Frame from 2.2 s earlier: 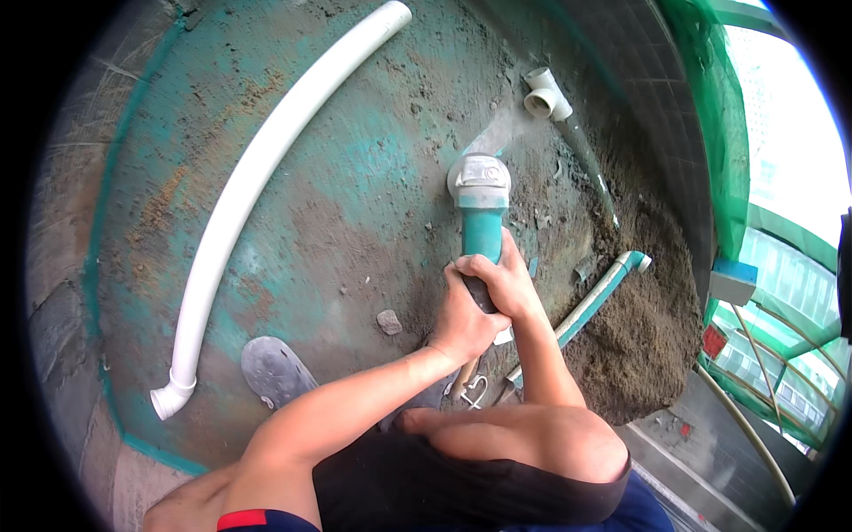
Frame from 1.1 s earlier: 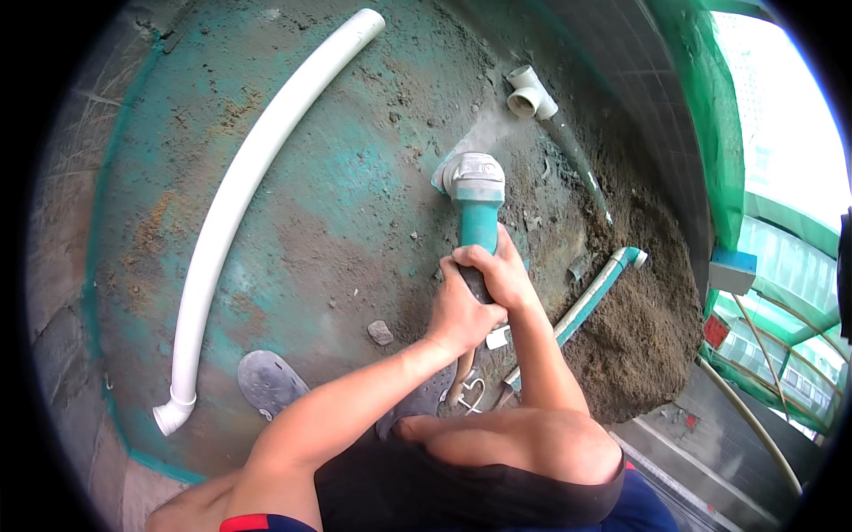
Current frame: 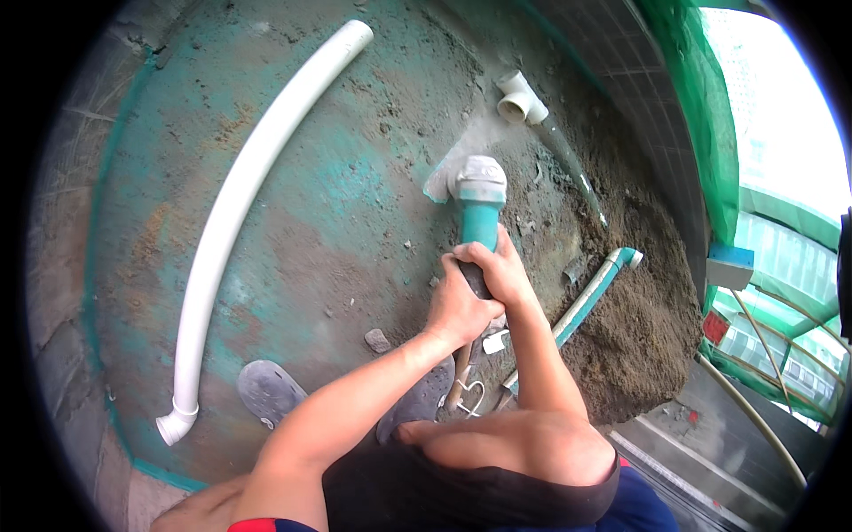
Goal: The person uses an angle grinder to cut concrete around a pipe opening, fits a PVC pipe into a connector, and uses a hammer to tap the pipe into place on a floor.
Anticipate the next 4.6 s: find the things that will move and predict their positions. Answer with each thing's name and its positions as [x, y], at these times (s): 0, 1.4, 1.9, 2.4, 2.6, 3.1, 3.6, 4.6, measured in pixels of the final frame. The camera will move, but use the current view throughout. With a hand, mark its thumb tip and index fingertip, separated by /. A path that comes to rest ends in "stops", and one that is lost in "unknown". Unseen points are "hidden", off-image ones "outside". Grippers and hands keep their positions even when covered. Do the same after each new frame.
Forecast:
teal angle grinder: [479, 226] [576, 291] [574, 290] [554, 313] [553, 296] [564, 298] [557, 295] [557, 295]
long white PVC pipe with elbow: [237, 193] [237, 193] [237, 193] [237, 193] [242, 192] [257, 179] [398, 221] [423, 221]
left hand: [501, 303]/[463, 264] [500, 359]/[517, 292] [526, 363]/[509, 323] [368, 135]/[349, 111] [251, 147]/[232, 113] [258, 227]/[232, 196] [373, 259]/[363, 211] [407, 260]/[397, 213]
right hand: [463, 249]/[474, 234] [559, 293]/[543, 272] [545, 292]/[554, 278] [533, 317]/[541, 306] [530, 299]/[539, 290] [539, 310]/[565, 304] [423, 194]/[461, 185] [441, 177]/[490, 168]

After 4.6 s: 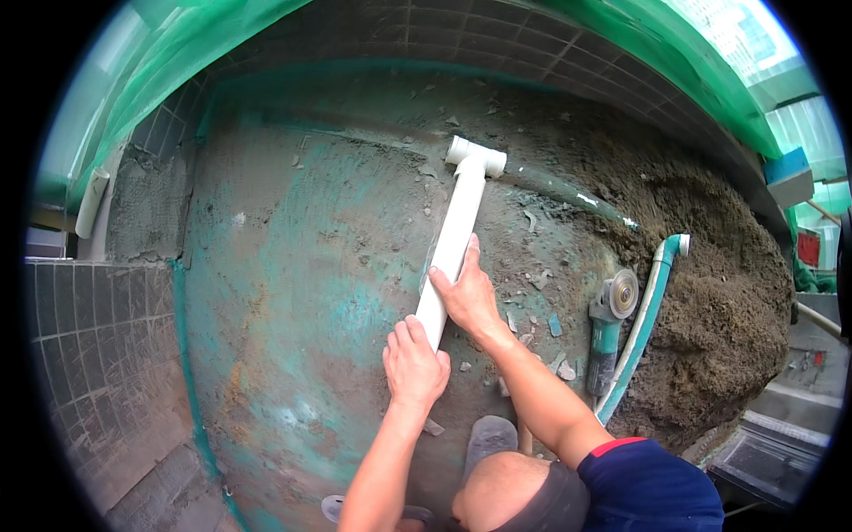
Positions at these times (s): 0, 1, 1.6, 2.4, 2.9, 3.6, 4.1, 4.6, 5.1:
long white PVC pipe with elbow: [430, 319] [428, 329] [437, 327] [456, 363] [457, 338] [462, 347] [447, 333] [437, 352] [403, 399]
left hand: [436, 352]/[409, 318] [418, 419]/[390, 404] [421, 412]/[400, 403] outside/[339, 522] [330, 528]/[340, 520] [333, 527]/[343, 522] [334, 494]/[337, 499] [351, 488]/[347, 491] [353, 485]/[346, 493]
right hand: [432, 273]/[480, 238] [491, 184]/[501, 180] [479, 145]/[486, 143] [490, 141]/[498, 140] [482, 141]/[494, 143] [483, 141]/[495, 143] [482, 143]/[491, 145] [452, 173]/[463, 148] [427, 402]/[392, 380]

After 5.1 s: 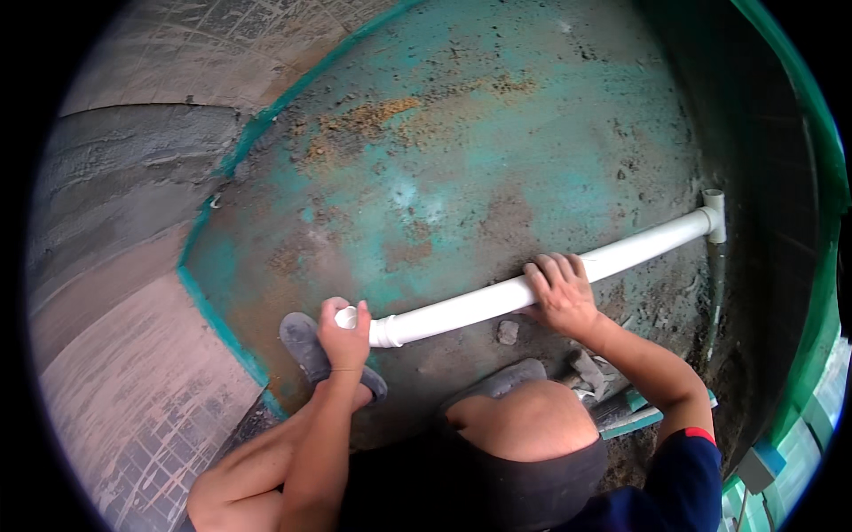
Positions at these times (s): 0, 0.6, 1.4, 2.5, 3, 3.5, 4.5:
long white PVC pipe with elbow: [526, 290] [517, 292] [553, 269] [555, 258] [569, 260] stops
wooden-handled club hammer: [583, 374] [583, 374] [583, 374] [583, 374] [558, 381] [736, 303] [718, 246]
left hand: [363, 305]/[346, 305] [364, 305]/[341, 301] [344, 309]/[334, 308] [440, 315]/[422, 289] [450, 338]/[440, 310] [470, 313]/[452, 289] [473, 313]/[455, 294]
right hand: [525, 309]/[530, 266] [522, 308]/[529, 275] [482, 308]/[478, 295] [537, 344]/[557, 338] [537, 387]/[544, 390] [719, 303]/[714, 303] [711, 243]/[710, 253]

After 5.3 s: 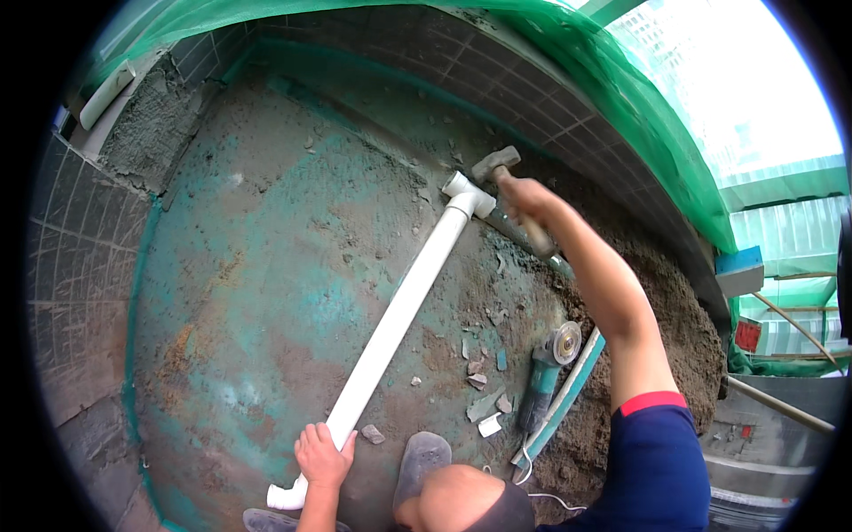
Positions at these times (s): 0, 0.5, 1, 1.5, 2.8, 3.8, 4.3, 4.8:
long white PVC pipe with elbow: [387, 336] [402, 335] [368, 386] [366, 390] [368, 392] [356, 404] [356, 410] [355, 401]
wooden-handled club hammer: [510, 186] [531, 177] [507, 291] [480, 336] stops
left hand: [354, 434]/[327, 433] [362, 431]/[334, 429] [366, 426]/[334, 420] [352, 460]/[320, 458] [338, 478]/[316, 466] [334, 484]/[312, 472] [339, 485]/[318, 474] [310, 468]/[304, 470]
right hand: [508, 164]/[511, 188] [511, 171]/[518, 195] [502, 294]/[510, 305] [352, 354]/[361, 348] [375, 321]/[389, 323] [346, 388]/[354, 385] [349, 391]/[355, 390] [347, 445]/[335, 429]

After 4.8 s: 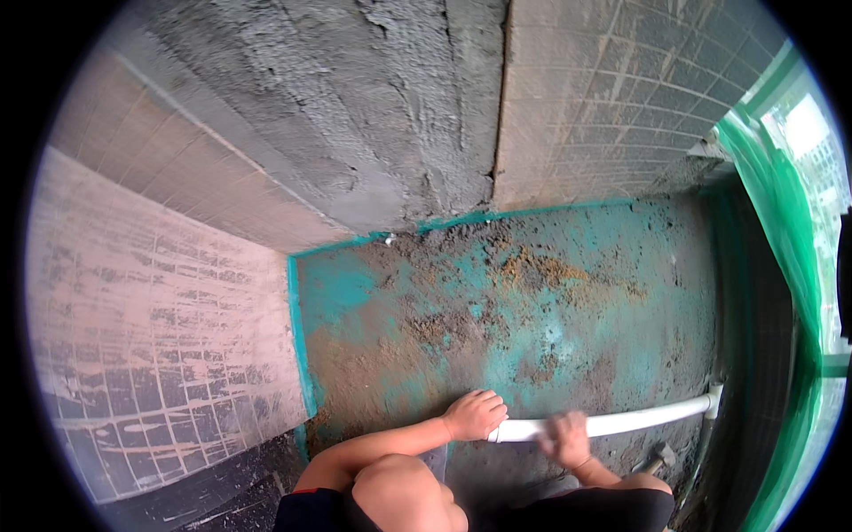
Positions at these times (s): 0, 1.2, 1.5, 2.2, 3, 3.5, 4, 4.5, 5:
long white PVC pipe with elbow: [606, 424] [604, 423] [604, 425] [602, 426] [597, 427] [591, 425] [590, 427] [579, 429] [615, 421]
left hand: [507, 417]/[498, 413] [460, 408]/[447, 408] [461, 409]/[448, 411] [496, 412]/[493, 411] [492, 386]/[484, 386] [504, 425]/[506, 423] [517, 434]/[510, 427] [510, 432]/[505, 427] [491, 434]/[491, 417]
right hand: [542, 435]/[555, 420] [470, 433]/[473, 423] [468, 439]/[474, 424] [541, 422]/[549, 424] [564, 457]/[585, 446] [579, 446]/[582, 445] [601, 401]/[604, 412] [582, 411]/[587, 420] [582, 417]/[592, 415]

